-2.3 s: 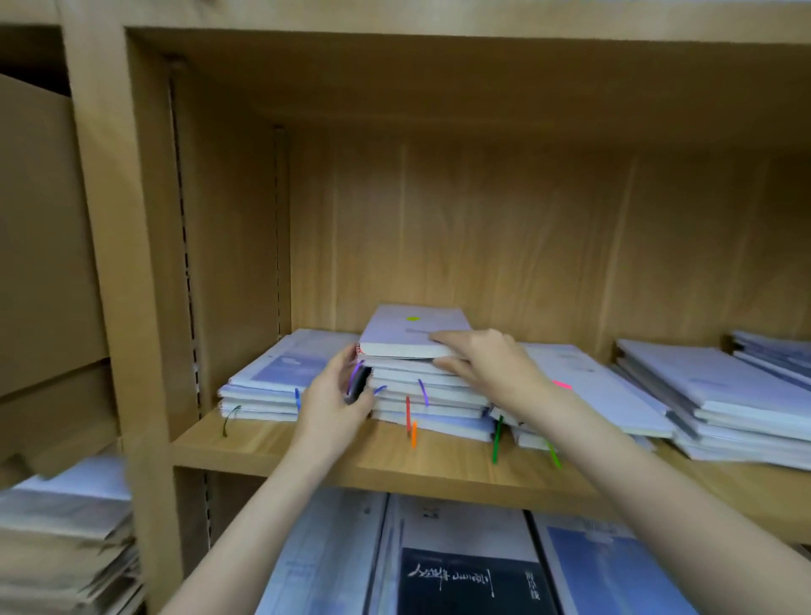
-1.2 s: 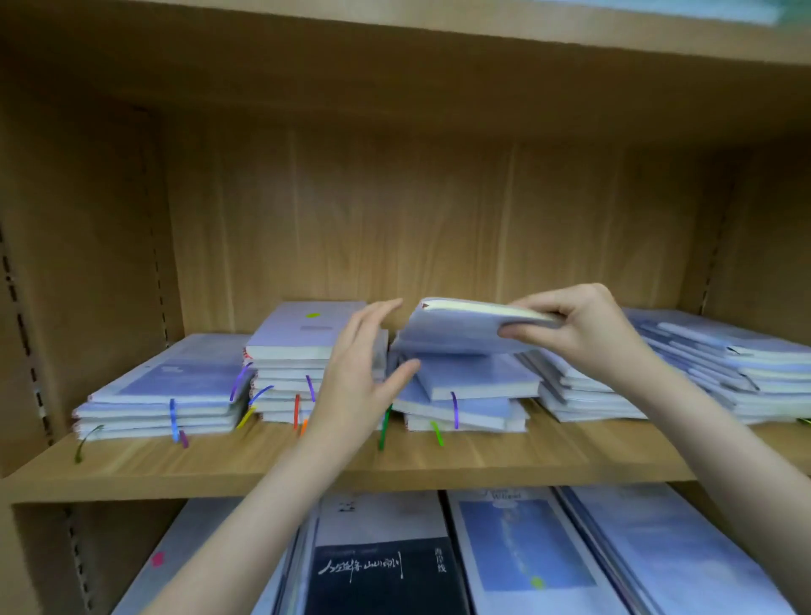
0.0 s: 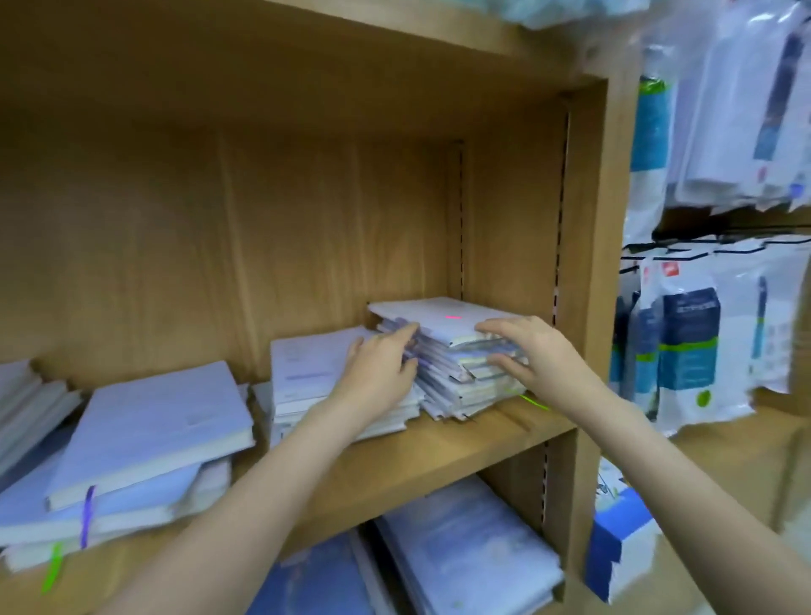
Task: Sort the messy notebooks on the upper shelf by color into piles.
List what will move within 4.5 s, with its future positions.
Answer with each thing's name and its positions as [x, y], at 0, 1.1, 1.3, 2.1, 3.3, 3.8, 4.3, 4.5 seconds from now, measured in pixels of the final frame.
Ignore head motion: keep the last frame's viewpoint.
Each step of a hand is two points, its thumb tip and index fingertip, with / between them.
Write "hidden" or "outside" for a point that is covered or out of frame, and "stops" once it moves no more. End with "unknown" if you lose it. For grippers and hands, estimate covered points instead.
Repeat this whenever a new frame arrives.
thin notebook with pink sticker: [446, 317] [184, 407] stops
blue notebook with purple ribbon: [155, 425] [148, 424] [152, 412] [123, 448] [123, 402] [41, 431] outside outside
blue-gray notebook with dark green ribbon: [89, 507] [89, 507] [89, 507] [121, 501] [95, 432] outside outside outside
lilac notebook with yellow sticker: [13, 380] [13, 380] [13, 380] [13, 380] [13, 380] outside outside outside
left hand: [410, 353]/[413, 314] [26, 557]/[2, 456] outside outside outside outside unknown
right hand: [487, 354]/[475, 323] [171, 430]/[235, 395] [191, 387]/[232, 360] [148, 498]/[206, 426] [179, 431]/[211, 411] outside/[30, 437] outside outside

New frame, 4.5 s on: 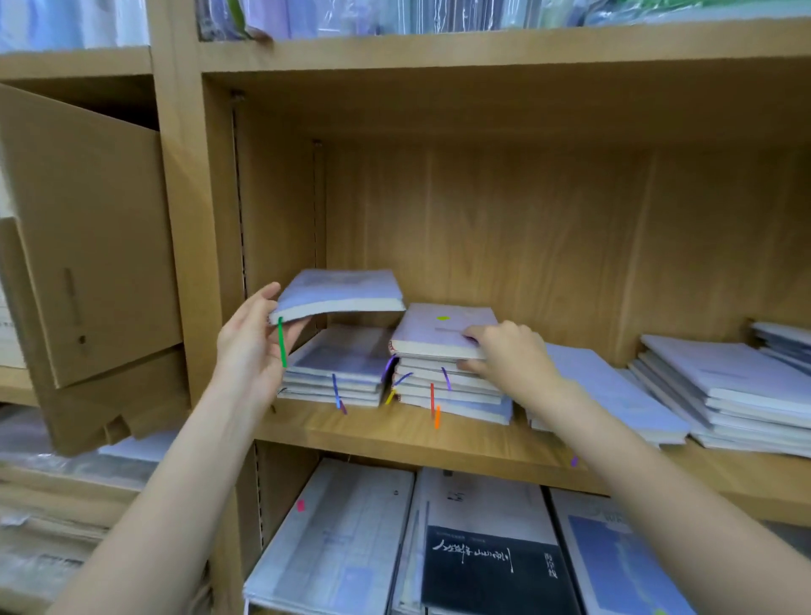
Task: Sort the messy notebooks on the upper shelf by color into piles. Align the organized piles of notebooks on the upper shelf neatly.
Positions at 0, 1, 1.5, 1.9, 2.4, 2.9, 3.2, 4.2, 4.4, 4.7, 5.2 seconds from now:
blue-gray notebook with dark green ribbon: [340, 292] [451, 332] [445, 325] [451, 327] [457, 329] stops
lilac notebook with yellow sticker: [444, 330] [583, 383] [613, 387] stops
left hand: [279, 304]/[280, 287] [385, 317]/[391, 314] [383, 376]/[391, 344] [391, 386]/[400, 356] [337, 380]/[344, 366] [351, 386]/[365, 365] [367, 391]/[383, 367] [283, 423]/[284, 411] [283, 423]/[284, 415] [291, 421]/[300, 408] [570, 420]/[570, 396]
right hand: [456, 353]/[466, 328] [551, 364]/[550, 326] [483, 339]/[480, 334] [482, 348]/[480, 327] [476, 391]/[466, 325] [459, 382]/[466, 333] [442, 398]/[446, 323] [336, 394]/[355, 372] [339, 388]/[355, 371] [379, 404]/[383, 374] [740, 431]/[772, 382]

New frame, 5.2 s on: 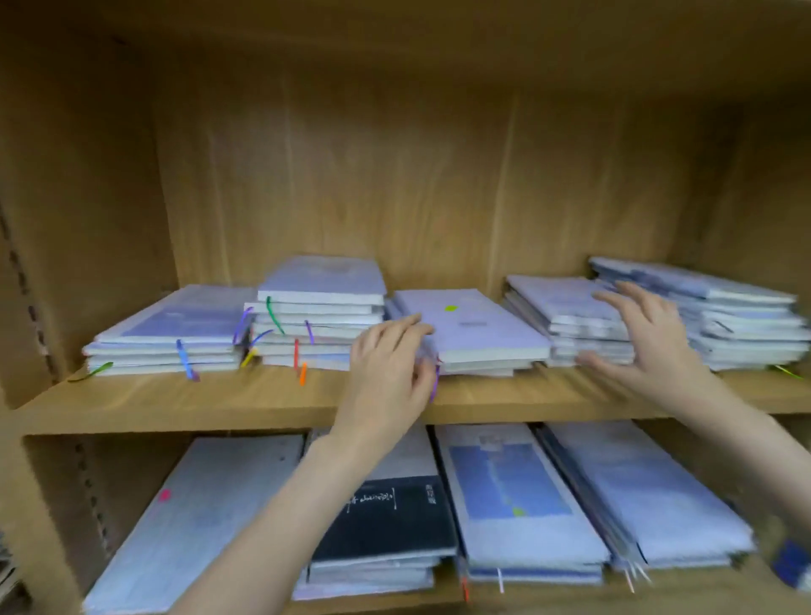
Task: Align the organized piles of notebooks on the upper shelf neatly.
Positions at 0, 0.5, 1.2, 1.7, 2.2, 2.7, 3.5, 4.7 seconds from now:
lilac notebook with yellow sticker: [469, 322] [462, 320] [445, 318] stops
pale lavender notebook: [570, 298] [570, 298] [556, 296] [559, 292] [553, 299] [555, 303] [550, 287] [534, 293]
left hand: [425, 358]/[429, 336] [502, 361]/[471, 312] [547, 348]/[531, 310] [535, 365]/[536, 303] [548, 359]/[552, 312] [533, 360]/[543, 325] [560, 343]/[548, 301] [531, 349]/[537, 301]
right hand: [566, 348]/[592, 305] [574, 360]/[588, 309] [582, 315]/[590, 301] [594, 306]/[599, 294] [593, 334]/[593, 301] [595, 327]/[606, 306] [616, 292]/[617, 287] [586, 361]/[605, 310]

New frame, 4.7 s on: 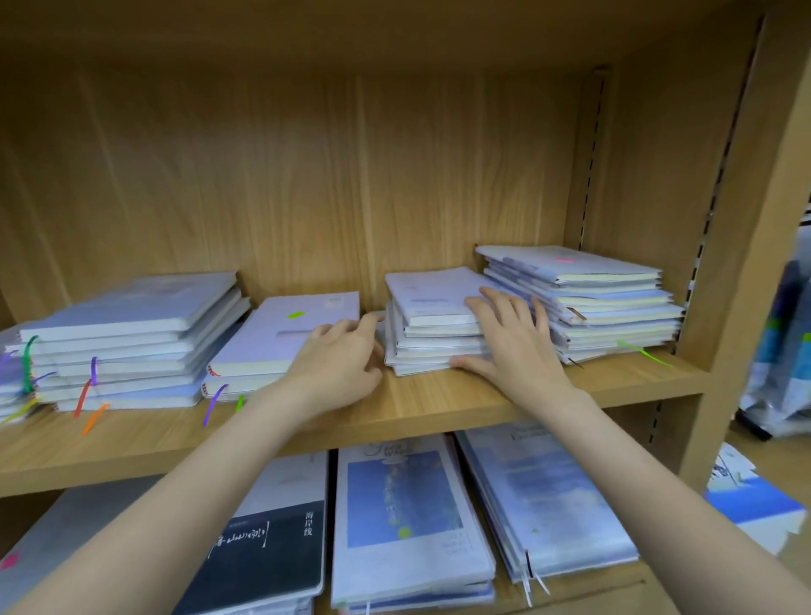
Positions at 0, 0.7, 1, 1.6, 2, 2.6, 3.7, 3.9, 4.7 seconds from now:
short notebook stack with blue ribbon: [11, 374] [11, 374] [11, 374] [11, 374] [11, 374] [11, 374] outside outside outside
bunch of thin patterned notebooks: [592, 301] [592, 301] [575, 298] [568, 285] [563, 277] [598, 305] hidden hidden hidden
left hand: [374, 359]/[385, 303] [508, 359]/[510, 287] [460, 375]/[483, 313] [458, 367]/[482, 311] [459, 361]/[482, 311] [339, 364]/[351, 304] outside outside outside
right hand: [451, 363]/[470, 304] [575, 365]/[606, 281] [563, 366]/[585, 287] [559, 318]/[589, 276] [560, 297]/[588, 259] [472, 301]/[490, 263] outside outside/[6, 373] outside

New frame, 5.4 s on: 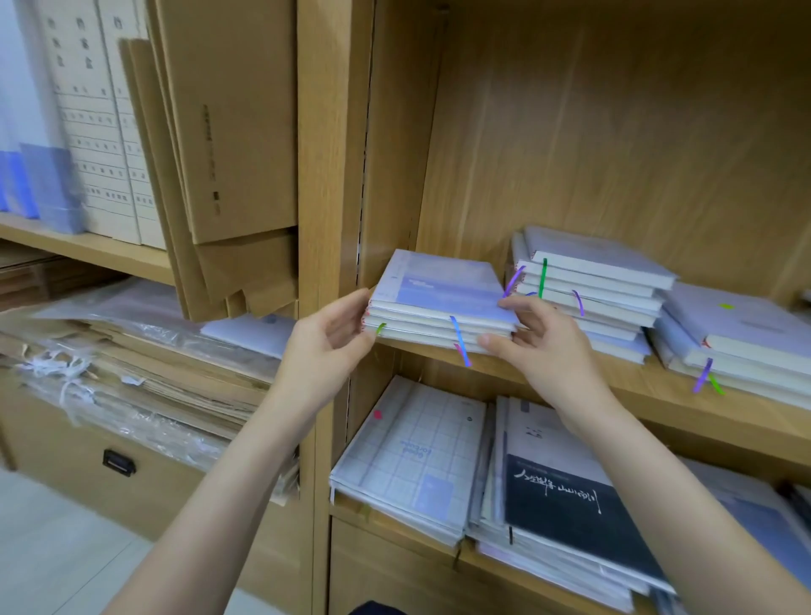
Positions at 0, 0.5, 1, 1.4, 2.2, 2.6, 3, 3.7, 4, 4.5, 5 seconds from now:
short notebook stack with blue ribbon: [441, 299] [439, 301] [438, 300] [441, 301] [441, 301] [438, 293] [435, 290] [439, 266] [429, 269] stops
left hand: [373, 333]/[372, 280] [364, 346]/[372, 282] [359, 333]/[367, 287] [356, 323]/[370, 285] [348, 314]/[363, 264] [362, 330]/[393, 299] [363, 305]/[384, 282] [389, 270]/[406, 255] [358, 300]/[383, 290] [406, 299]/[397, 298] [404, 303]/[400, 288]
right hand: [476, 336]/[491, 302] [478, 340]/[488, 304] [476, 341]/[489, 299] [477, 342]/[490, 298] [463, 353]/[476, 281] [455, 333]/[450, 303] [454, 326]/[448, 295] [455, 295]/[440, 272] [449, 299]/[451, 270] [467, 278]/[469, 281] [461, 279]/[468, 268]

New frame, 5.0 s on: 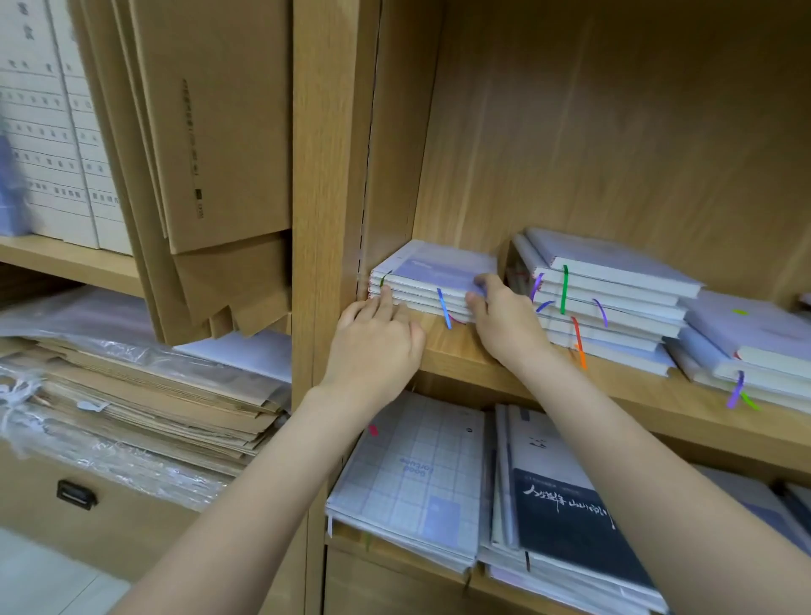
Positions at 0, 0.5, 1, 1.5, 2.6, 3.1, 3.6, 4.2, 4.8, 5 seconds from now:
blue-gray notebook with dark green ribbon: [611, 261] [611, 261] [604, 258] [602, 258] [628, 263] [632, 264] [633, 267] [633, 268] [625, 267] [621, 264]
tall notebook stack with orange ribbons: [601, 318] [601, 318] [593, 314] [600, 319] [623, 329] [620, 333] [623, 331] [623, 333] [610, 332] [609, 329]
left hand: [416, 317]/[404, 297] [492, 302]/[487, 255] [532, 338]/[521, 280] [533, 347]/[547, 304] [561, 374]/[569, 306] [563, 368]/[555, 312] [556, 360]/[542, 295] [548, 336]/[535, 274] [535, 334]/[544, 302] [531, 333]/[539, 308]
right hand: [471, 286]/[475, 274] [646, 298]/[631, 266] [611, 333]/[668, 261] [620, 349]/[652, 270] [648, 372]/[700, 277] [651, 370]/[714, 278] [659, 372]/[721, 280] [668, 340]/[704, 293] [672, 346]/[682, 309] [669, 337]/[673, 309]

